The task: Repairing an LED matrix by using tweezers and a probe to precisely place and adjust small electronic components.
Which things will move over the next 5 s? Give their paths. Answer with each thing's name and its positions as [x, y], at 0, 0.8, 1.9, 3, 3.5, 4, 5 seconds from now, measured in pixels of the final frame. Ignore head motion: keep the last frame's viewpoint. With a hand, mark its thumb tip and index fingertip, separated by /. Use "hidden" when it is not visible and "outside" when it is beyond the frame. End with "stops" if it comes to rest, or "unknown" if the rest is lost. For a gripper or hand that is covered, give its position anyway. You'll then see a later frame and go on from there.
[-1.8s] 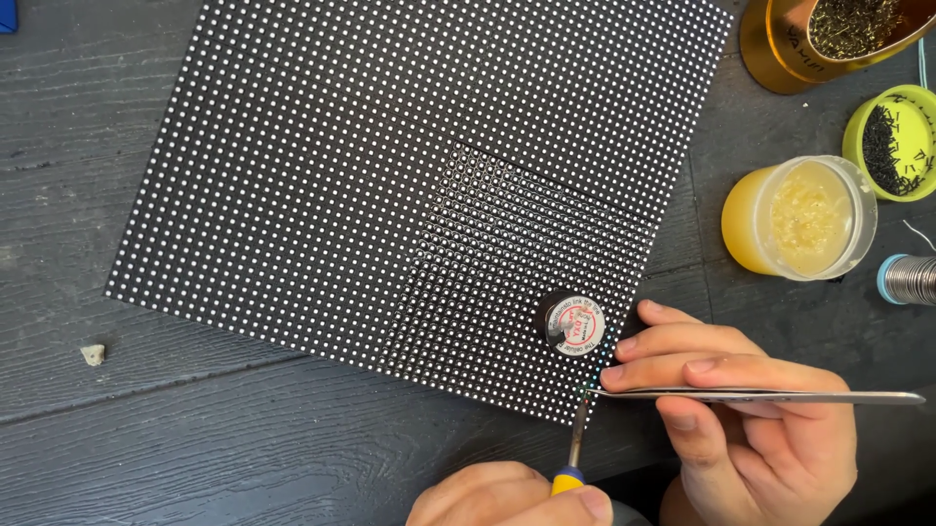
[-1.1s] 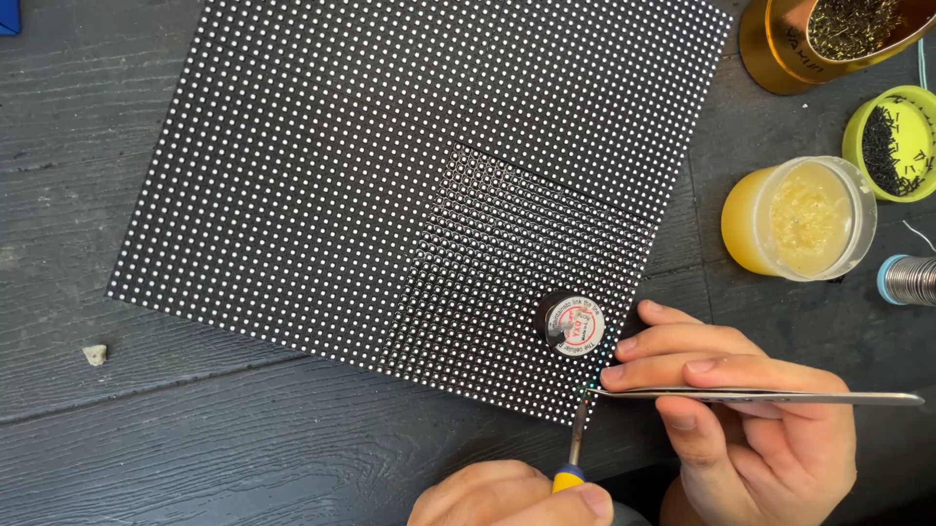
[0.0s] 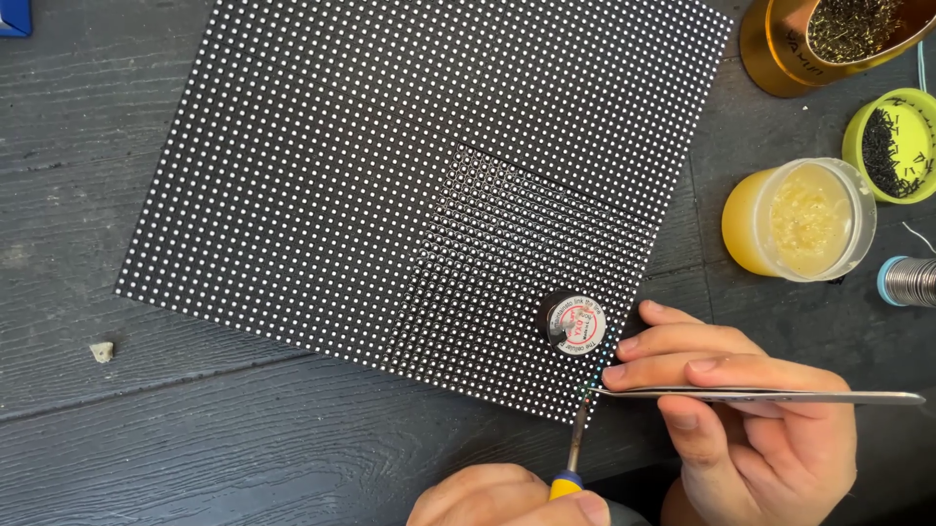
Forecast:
silver curved tweezers: [760, 394] [766, 397] [775, 412] outside outside outside outside
left hand: [582, 506]/[595, 500] [578, 502]/[591, 505] outside/[585, 523] unknown
right hand: [685, 403]/[690, 364] [692, 406]/[702, 366] [699, 423]/[706, 393] outside/[828, 516] outside outside outside

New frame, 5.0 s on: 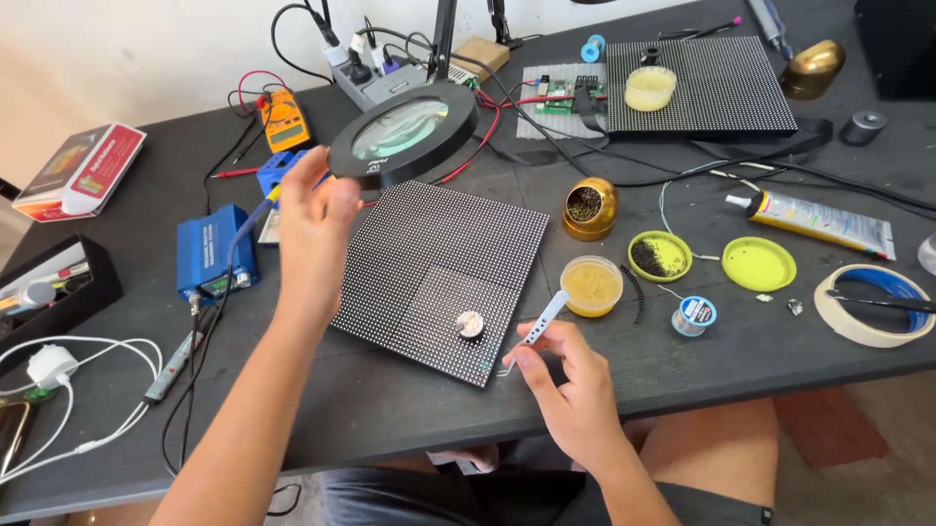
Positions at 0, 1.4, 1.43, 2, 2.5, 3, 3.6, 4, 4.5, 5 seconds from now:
silver curved tweezers: [537, 330] outside outside outside [880, 381] [619, 332] [511, 305] [503, 310] [502, 318] [505, 324]
black tweezers: [885, 302] [885, 302] [885, 302] [900, 294] [561, 258] [461, 296] [428, 319] [443, 334] [457, 353] [464, 360]
left hand: [347, 183]/[319, 153] [876, 307]/[885, 282] [888, 305]/[899, 278] [883, 282]/[907, 281] [563, 261]/[571, 236] [445, 250]/[443, 271] [410, 295]/[404, 292] [408, 308]/[410, 302] [422, 326]/[417, 310] [423, 327]/[424, 316]
right hand: [521, 351]/[520, 335] outside outside outside [862, 384]/[847, 361] [596, 339]/[613, 326] [494, 319]/[498, 310] [485, 323]/[490, 313] [486, 332]/[489, 319] [485, 338]/[485, 330]

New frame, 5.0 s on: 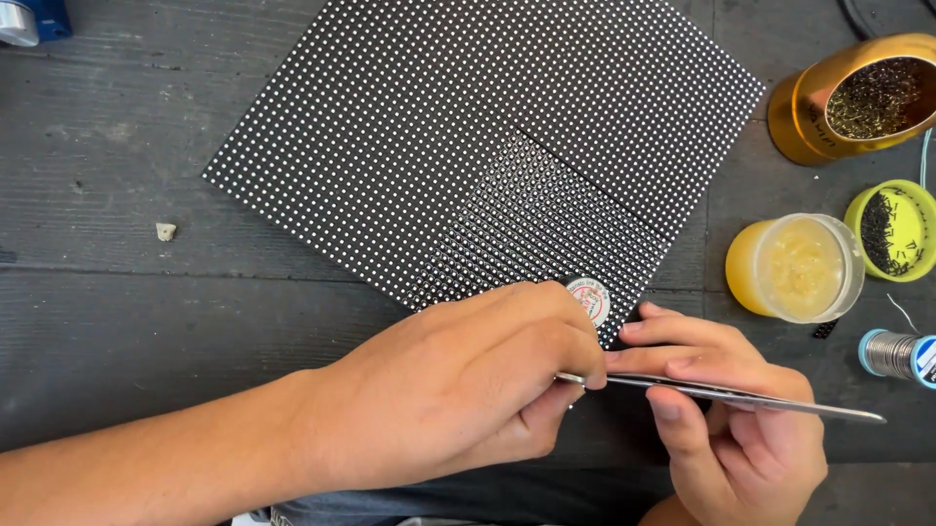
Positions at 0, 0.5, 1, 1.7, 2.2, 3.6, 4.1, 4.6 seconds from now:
black tweezers: [572, 380] [573, 388] [574, 390] [575, 392] stops

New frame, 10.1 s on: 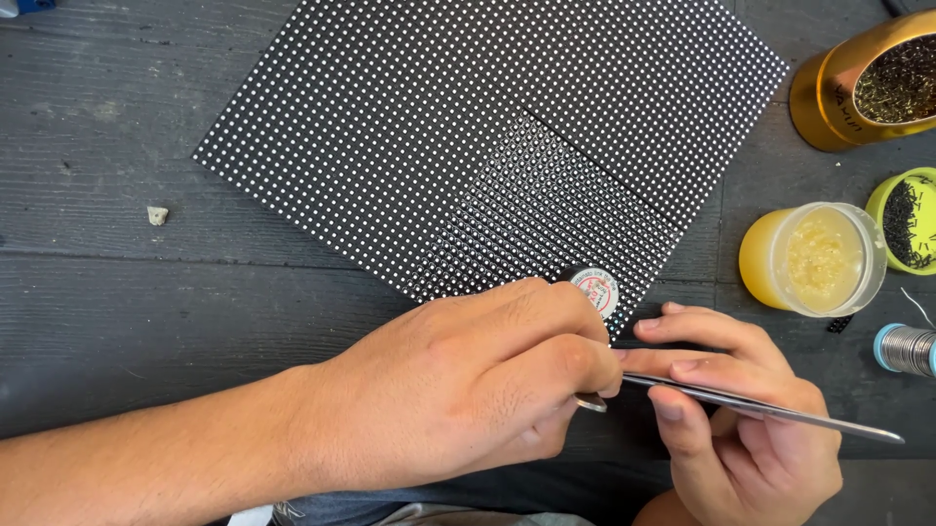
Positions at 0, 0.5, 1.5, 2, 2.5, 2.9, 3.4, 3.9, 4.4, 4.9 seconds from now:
silver curved tweezers: [753, 406] [753, 405] [752, 410] [752, 413] [752, 412] [752, 411] [754, 405] [755, 408] [763, 403] [773, 400]
black tweezers: [589, 402] [590, 402] [590, 406] [590, 404] [591, 405] [591, 406] [591, 405] [591, 406] [590, 405] [565, 330]
left hand: [561, 374]/[604, 374] [563, 374]/[604, 376] [560, 378]/[606, 375] [556, 381]/[606, 374] [558, 377]/[602, 376] [559, 372]/[603, 376] [559, 374]/[604, 375] [562, 368]/[605, 376] [559, 373]/[601, 378] [577, 363]/[594, 347]
right hand: [667, 387]/[676, 368] [667, 389]/[676, 371] [666, 390]/[673, 370] [663, 394]/[672, 373] [668, 390]/[672, 371] [665, 388]/[676, 372] [666, 388]/[673, 371] [664, 390]/[671, 373] [673, 381]/[681, 361] [688, 379]/[699, 363]

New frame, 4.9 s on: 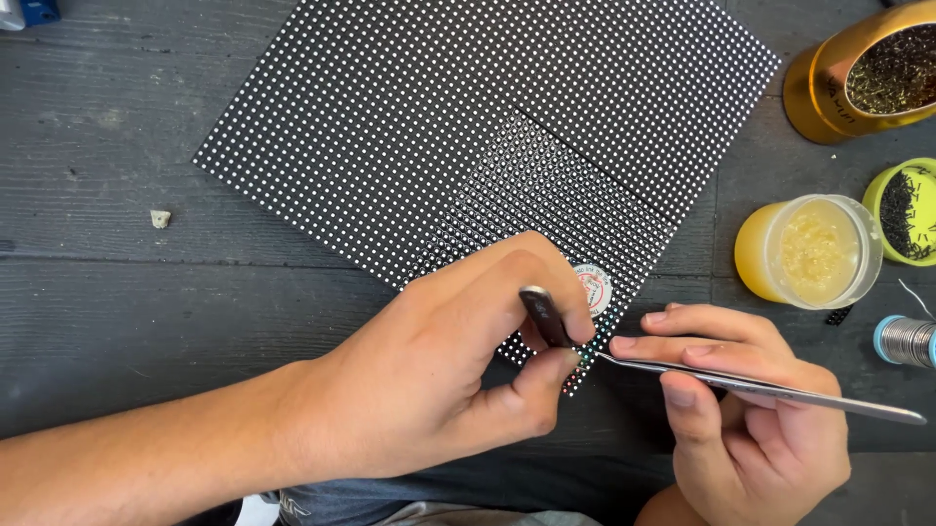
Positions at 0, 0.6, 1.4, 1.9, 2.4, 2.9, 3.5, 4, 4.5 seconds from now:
silver curved tweezers: [760, 389] [768, 387] [775, 393] [751, 394] [745, 399] [745, 398] [743, 398] [782, 389] [777, 387]
black tweezers: [550, 321] [567, 347] [573, 350] [570, 347] [569, 345] stops
left hand: [563, 354]/[576, 337] [568, 347]/[581, 362] [577, 346]/[592, 360] [583, 340]/[591, 353] [584, 341]/[589, 352] [579, 340]/[589, 353] [582, 340]/[589, 351] [572, 350]/[586, 355] [575, 350]/[593, 347]
right hand: [677, 370]/[688, 354] [685, 375]/[698, 354] [686, 382]/[692, 359] [657, 381]/[670, 358] [653, 383]/[667, 364] [651, 380]/[667, 363] [650, 381]/[664, 364] [695, 372]/[726, 357] [694, 380]/[708, 353]

